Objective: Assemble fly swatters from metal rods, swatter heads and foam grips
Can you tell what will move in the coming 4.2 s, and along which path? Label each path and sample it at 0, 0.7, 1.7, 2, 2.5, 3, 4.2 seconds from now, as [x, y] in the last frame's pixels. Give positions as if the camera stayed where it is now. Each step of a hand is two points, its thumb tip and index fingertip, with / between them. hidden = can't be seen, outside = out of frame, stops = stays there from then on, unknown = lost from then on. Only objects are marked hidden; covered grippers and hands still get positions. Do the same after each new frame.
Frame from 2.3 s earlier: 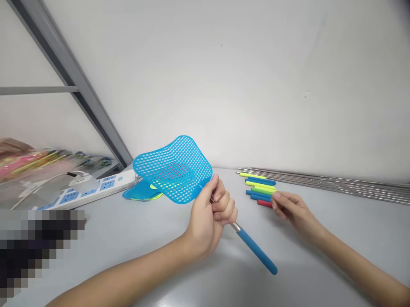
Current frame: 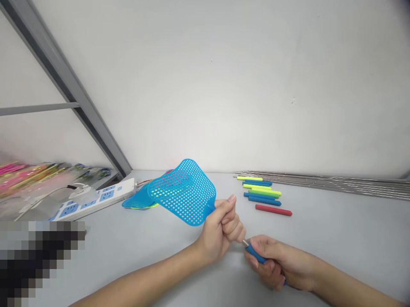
blue fly swatter: [211, 210] [216, 208] [222, 198] [221, 199] [218, 196] [217, 197] [211, 202]
left hand: [235, 196]/[222, 222] [230, 194]/[230, 213] [219, 194]/[232, 203] [219, 193]/[230, 206] [217, 191]/[225, 195] [210, 188]/[226, 193] [225, 196]/[236, 201]
right hand: [249, 239]/[257, 265] [253, 233]/[251, 262] [253, 225]/[251, 241] [254, 222]/[252, 237] [267, 204]/[252, 200] [268, 200]/[255, 196] [269, 196]/[262, 199]

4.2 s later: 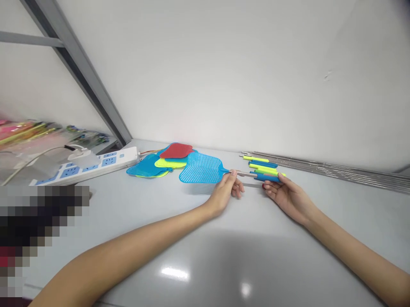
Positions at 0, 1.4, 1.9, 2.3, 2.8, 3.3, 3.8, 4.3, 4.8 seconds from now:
blue fly swatter: [228, 172] hidden [378, 213] [376, 206] stops
red foam grip: [278, 190] [278, 190] [278, 190] [278, 190] [265, 182] [272, 190] [283, 208] [264, 186] [263, 183]
telescopic metal rod: hidden hidden hidden hidden hidden hidden hidden [330, 168] [351, 157]
left hand: [236, 171]/[245, 177] [248, 187]/[252, 194] [200, 149]/[197, 145] [190, 156]/[185, 151] [190, 156]/[183, 153] [191, 155]/[185, 150] [270, 239]/[279, 222] [255, 206]/[259, 192] [255, 204]/[260, 186]

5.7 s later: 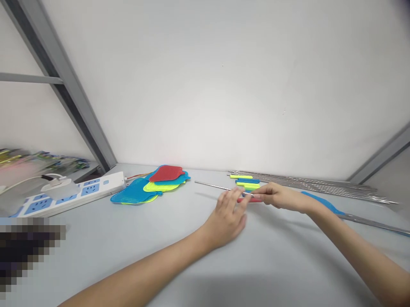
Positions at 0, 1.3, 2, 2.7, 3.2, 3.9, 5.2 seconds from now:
telescopic metal rod: [282, 200] [273, 232] [275, 235] [279, 215] [276, 199] [281, 215] [285, 210]
left hand: [244, 216]/[250, 197] [219, 229]/[219, 233] [220, 236]/[220, 241] [223, 214]/[210, 222] [219, 210]/[209, 219] [221, 216]/[219, 222] [214, 207]/[217, 207]
right hand: [255, 196]/[259, 207] [240, 225]/[250, 239] [238, 230]/[245, 246] [247, 196]/[241, 202] [247, 198]/[244, 219] [246, 214]/[245, 220] [252, 205]/[251, 208]

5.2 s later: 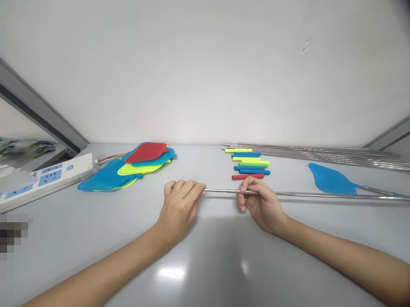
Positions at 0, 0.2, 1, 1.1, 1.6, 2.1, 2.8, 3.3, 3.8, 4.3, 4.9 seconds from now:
telescopic metal rod: [291, 194] [292, 194] [293, 200] [293, 201] [293, 202] [295, 199] [294, 194] [294, 195] [294, 196] [294, 196] [292, 191]
left hand: [200, 192]/[205, 192] [202, 194]/[203, 196] [203, 198]/[204, 202] [204, 199]/[205, 203] [205, 200]/[205, 204] [209, 204]/[220, 194] [203, 195]/[203, 200] [204, 197]/[203, 202] [206, 199]/[205, 203] [209, 202]/[207, 206] [211, 201]/[212, 204]
right hand: [248, 187]/[246, 192] [248, 189]/[247, 194] [243, 191]/[238, 199] [242, 192]/[236, 200] [241, 193]/[236, 202] [245, 191]/[241, 197] [251, 190]/[250, 195] [247, 194]/[246, 200] [244, 193]/[243, 200] [243, 194]/[239, 202] [244, 189]/[241, 196]

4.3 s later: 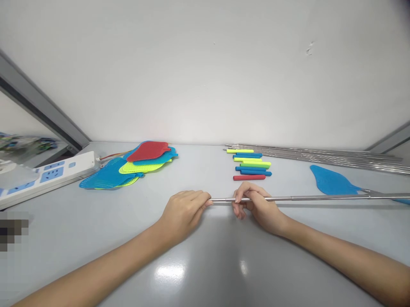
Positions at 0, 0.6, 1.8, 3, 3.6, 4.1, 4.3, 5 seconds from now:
telescopic metal rod: [295, 198] [294, 192] [296, 190] [295, 195] [295, 196] [295, 197] [295, 197] [287, 203]
left hand: [209, 202]/[208, 206] [212, 201]/[212, 204] [205, 194]/[200, 206] [206, 195]/[201, 208] [207, 196]/[203, 209] [208, 195]/[202, 208] [208, 194]/[204, 206] [206, 191]/[209, 199]
right hand: [244, 195]/[240, 202] [245, 189]/[242, 196] [249, 187]/[247, 191] [245, 188]/[241, 195] [245, 190]/[240, 196] [245, 190]/[239, 197] [245, 188]/[238, 193] [243, 188]/[236, 207]

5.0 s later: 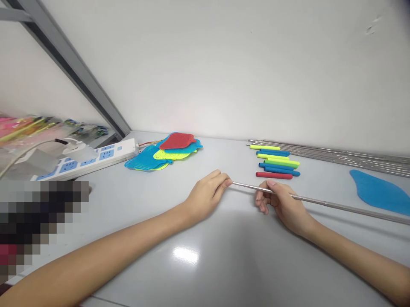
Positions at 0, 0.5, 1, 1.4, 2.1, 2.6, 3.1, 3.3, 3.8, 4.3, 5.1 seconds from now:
telescopic metal rod: [320, 202] [323, 200] [327, 196] [327, 198] [327, 200] [327, 200] [327, 202] [327, 202] [324, 202] [325, 199] [323, 198]
left hand: [229, 181]/[231, 189] [231, 181]/[228, 191] [230, 182]/[227, 192] [229, 184]/[222, 195] [231, 186]/[223, 198] [231, 187]/[223, 199] [231, 188]/[225, 199] [232, 188]/[225, 199] [232, 187]/[224, 198] [233, 186]/[225, 198] [227, 176]/[228, 182]
right hand: [268, 182]/[259, 199] [267, 180]/[260, 199] [270, 177]/[263, 200] [270, 179]/[263, 204] [268, 182]/[263, 207] [268, 181]/[262, 206] [267, 183]/[260, 208] [266, 183]/[261, 208] [263, 184]/[258, 207] [265, 182]/[254, 202] [267, 176]/[257, 198]

